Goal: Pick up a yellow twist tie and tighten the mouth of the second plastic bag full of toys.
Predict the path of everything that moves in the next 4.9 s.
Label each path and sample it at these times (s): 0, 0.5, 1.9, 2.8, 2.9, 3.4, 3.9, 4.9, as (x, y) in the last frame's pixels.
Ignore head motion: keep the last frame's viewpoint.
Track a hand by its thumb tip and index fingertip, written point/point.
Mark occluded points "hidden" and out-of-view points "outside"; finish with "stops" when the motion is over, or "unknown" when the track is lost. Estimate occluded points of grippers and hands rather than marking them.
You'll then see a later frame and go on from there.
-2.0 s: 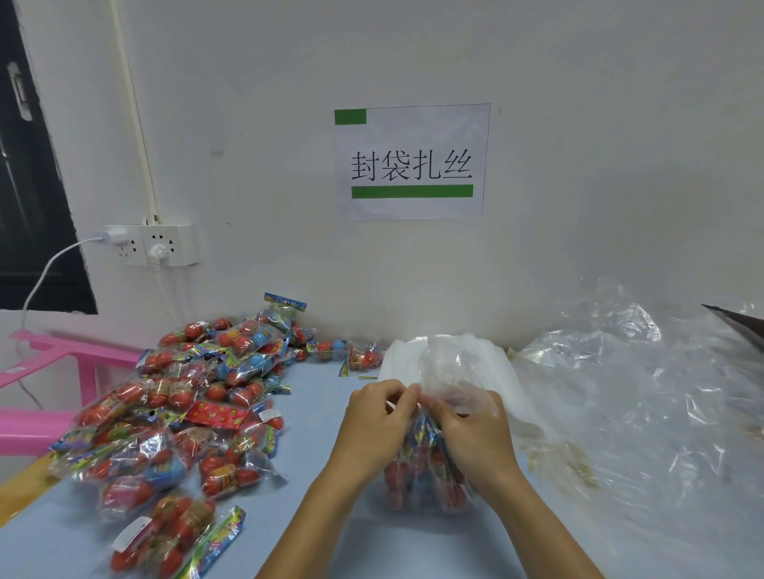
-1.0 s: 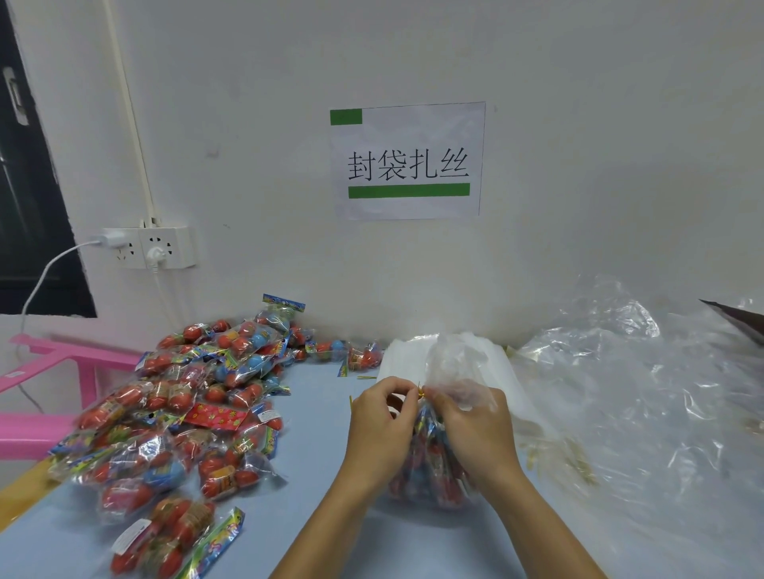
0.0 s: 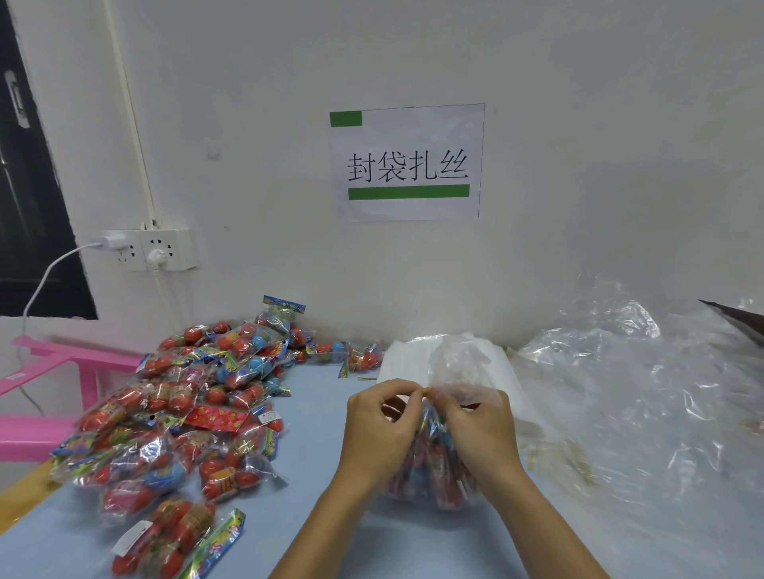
clear plastic bag filled with toys: (432, 461) (427, 461) (427, 460) (428, 462) (429, 463) (433, 442) (448, 410) (410, 384)
left hand: (420, 388)/(436, 391) (425, 397)/(427, 402) (415, 401)/(416, 398) (427, 402)/(431, 408) (431, 406)/(431, 413) (389, 381)/(395, 388) (444, 401)/(425, 382) (411, 383)/(393, 372)
right hand: (429, 387)/(424, 392) (429, 391)/(429, 400) (427, 387)/(425, 392) (428, 394)/(417, 394) (429, 396)/(416, 398) (450, 378)/(438, 383) (499, 370)/(477, 378) (464, 379)/(459, 379)

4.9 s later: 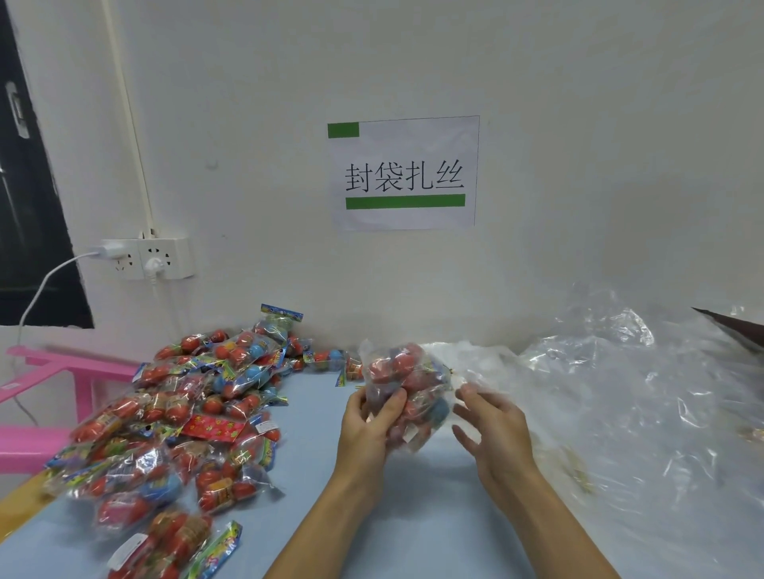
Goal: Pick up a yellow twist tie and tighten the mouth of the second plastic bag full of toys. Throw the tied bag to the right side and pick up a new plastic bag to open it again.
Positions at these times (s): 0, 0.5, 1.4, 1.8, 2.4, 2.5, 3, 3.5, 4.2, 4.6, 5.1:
clear plastic bag filled with toys: (407, 393) (435, 412) (421, 408) (470, 408) outside outside hidden hidden hidden hidden hidden
left hand: (408, 392)/(391, 381) (443, 438)/(425, 374) (405, 402)/(394, 382) (398, 391)/(413, 398) (390, 392)/(407, 404) (394, 394)/(411, 404) (398, 414)/(412, 417) (409, 425)/(425, 433) (427, 454)/(439, 462) stops
right hand: (461, 388)/(456, 388) (459, 378)/(434, 384) (445, 402)/(450, 394) (508, 417)/(501, 414) outside outside (671, 356)/(640, 335) (561, 470)/(548, 433) (527, 473)/(545, 451) (559, 452)/(565, 415) (590, 468)/(583, 472)

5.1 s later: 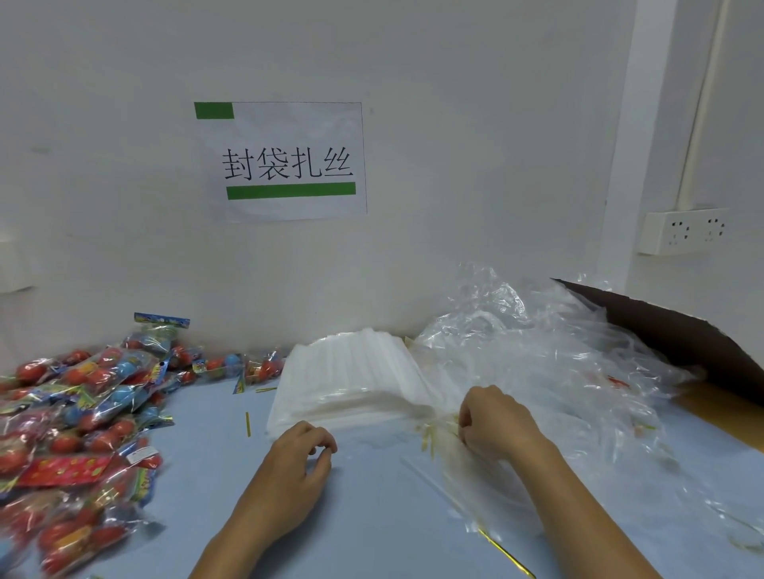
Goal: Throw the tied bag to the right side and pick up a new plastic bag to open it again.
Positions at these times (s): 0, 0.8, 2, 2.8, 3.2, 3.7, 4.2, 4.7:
empty clear plastic bag: (480, 475) (322, 483) (314, 476) (306, 460) (329, 443) (351, 437) (355, 431) (330, 427)
left hand: (328, 446)/(339, 452) (304, 392)/(340, 427) (257, 399)/(229, 384) (210, 414)/(200, 406) (246, 428)/(208, 389) (262, 427)/(254, 399) (258, 426)/(258, 407) (242, 415)/(243, 400)
right hand: (474, 428)/(469, 433) (327, 426)/(327, 430) (382, 426)/(362, 399) (379, 423)/(389, 392) (409, 405)/(407, 370) (453, 378)/(459, 348) (462, 372)/(484, 344) (429, 384)/(424, 358)

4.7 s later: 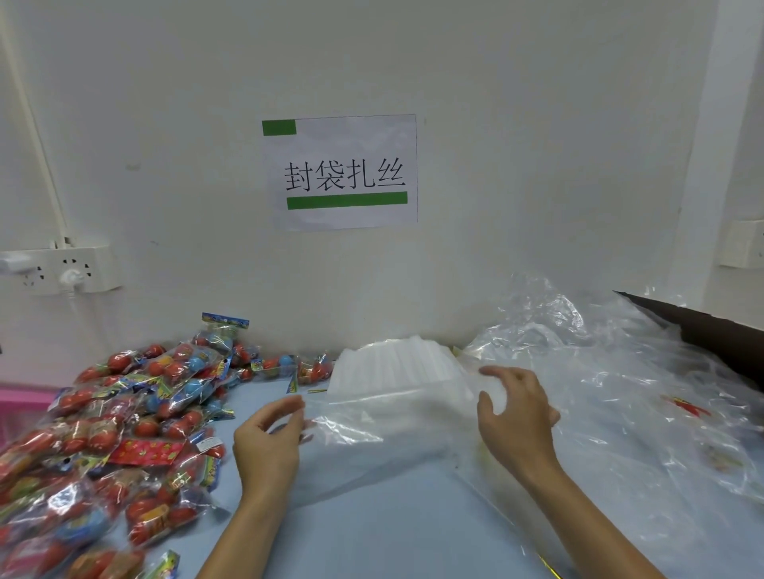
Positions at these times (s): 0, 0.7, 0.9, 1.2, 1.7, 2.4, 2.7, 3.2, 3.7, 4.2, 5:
empty clear plastic bag: (384, 432) (395, 443) (382, 438) (376, 439) (397, 418) (367, 439) (379, 421) (372, 414) (372, 428) (373, 444) (382, 403)
left hand: (299, 414)/(300, 400) (336, 430)/(338, 433) (320, 422)/(322, 417) (317, 404)/(321, 403) (369, 424)/(378, 410) (316, 407)/(323, 391) (369, 427)/(361, 402) (340, 419)/(339, 391) (301, 423)/(310, 410) (332, 433)/(332, 433) (345, 428)/(352, 413)
right hand: (482, 396)/(477, 369) (414, 450)/(413, 412) (415, 451)/(415, 415) (406, 423)/(401, 395) (372, 424)/(359, 420) (422, 418)/(405, 387) (373, 429)/(386, 393) (400, 426)/(399, 389) (433, 435)/(424, 414) (416, 428)/(415, 437) (399, 422)/(417, 381)

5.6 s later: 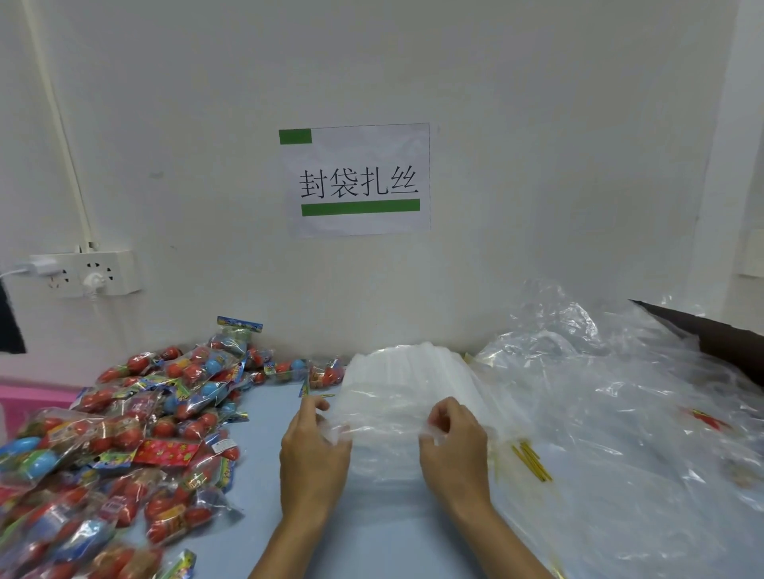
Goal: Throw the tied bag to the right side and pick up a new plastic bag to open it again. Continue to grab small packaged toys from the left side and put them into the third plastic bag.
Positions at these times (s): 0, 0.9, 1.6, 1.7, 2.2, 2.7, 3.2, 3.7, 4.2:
empty clear plastic bag: (382, 432) (390, 443) (415, 440) (413, 438) (416, 440) (418, 440) (426, 448) stops
packet of red and orange toys: (180, 513) (180, 513) (212, 492) (229, 480) (253, 447) (332, 427) (387, 427) (404, 423) (396, 425)
packet of red toys with white label: (211, 463) (211, 463) (221, 447) (237, 434) (256, 431) (253, 436) (253, 436) (272, 437) (319, 467)
left hand: (347, 428)/(333, 408) (335, 426)/(355, 418) (259, 457)/(268, 429) (277, 449)/(285, 425) (270, 421)/(272, 419) (315, 388)/(330, 371) (343, 398)/(363, 393) (300, 425)/(303, 433) (313, 437)/(290, 454)
right hand: (429, 439)/(428, 429) (393, 446)/(389, 450) (385, 439)/(379, 429) (383, 439)/(377, 428) (385, 442)/(374, 430) (372, 434)/(358, 415) (386, 432)/(382, 435) (407, 421)/(406, 415) (408, 417)/(402, 417)

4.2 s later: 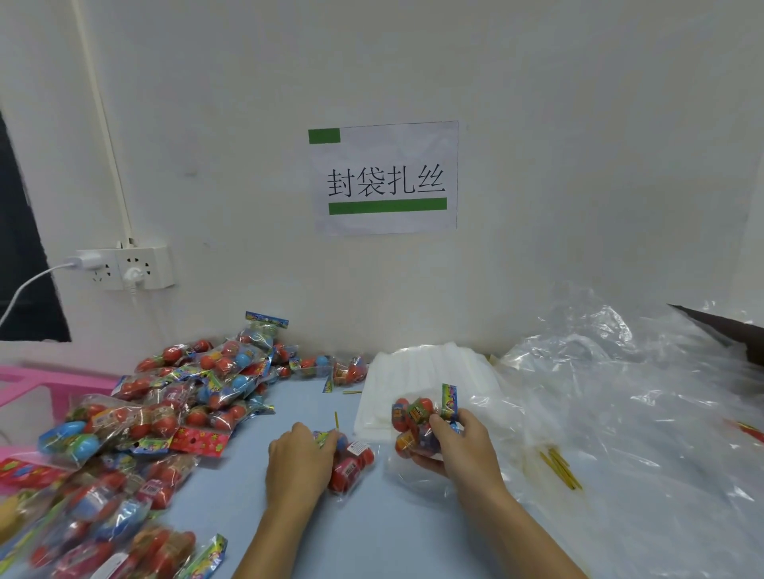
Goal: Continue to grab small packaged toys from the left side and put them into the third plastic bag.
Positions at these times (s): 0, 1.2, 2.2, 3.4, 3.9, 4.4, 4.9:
empty clear plastic bag: (458, 449) (458, 449) (458, 449) (458, 449) (412, 414) (418, 412) (427, 420)
packet of red and orange toys: (423, 424) (441, 422) (418, 433) (512, 400) (467, 402) (454, 426) (448, 437)
packet of red toys with white label: (344, 462) (411, 413) (386, 425) (479, 379) (426, 399) (423, 436) (414, 446)
left hand: (337, 433)/(315, 448) (401, 402)/(408, 404) (386, 395)/(381, 388) (440, 505)/(432, 439) (349, 407)/(354, 411) (360, 406)/(365, 412) (373, 409)/(378, 416)
right hand: (433, 417)/(427, 416) (423, 408)/(431, 407) (401, 411)/(404, 410) (502, 362)/(485, 376) (448, 378)/(427, 381) (422, 403)/(427, 426) (416, 408)/(414, 433)

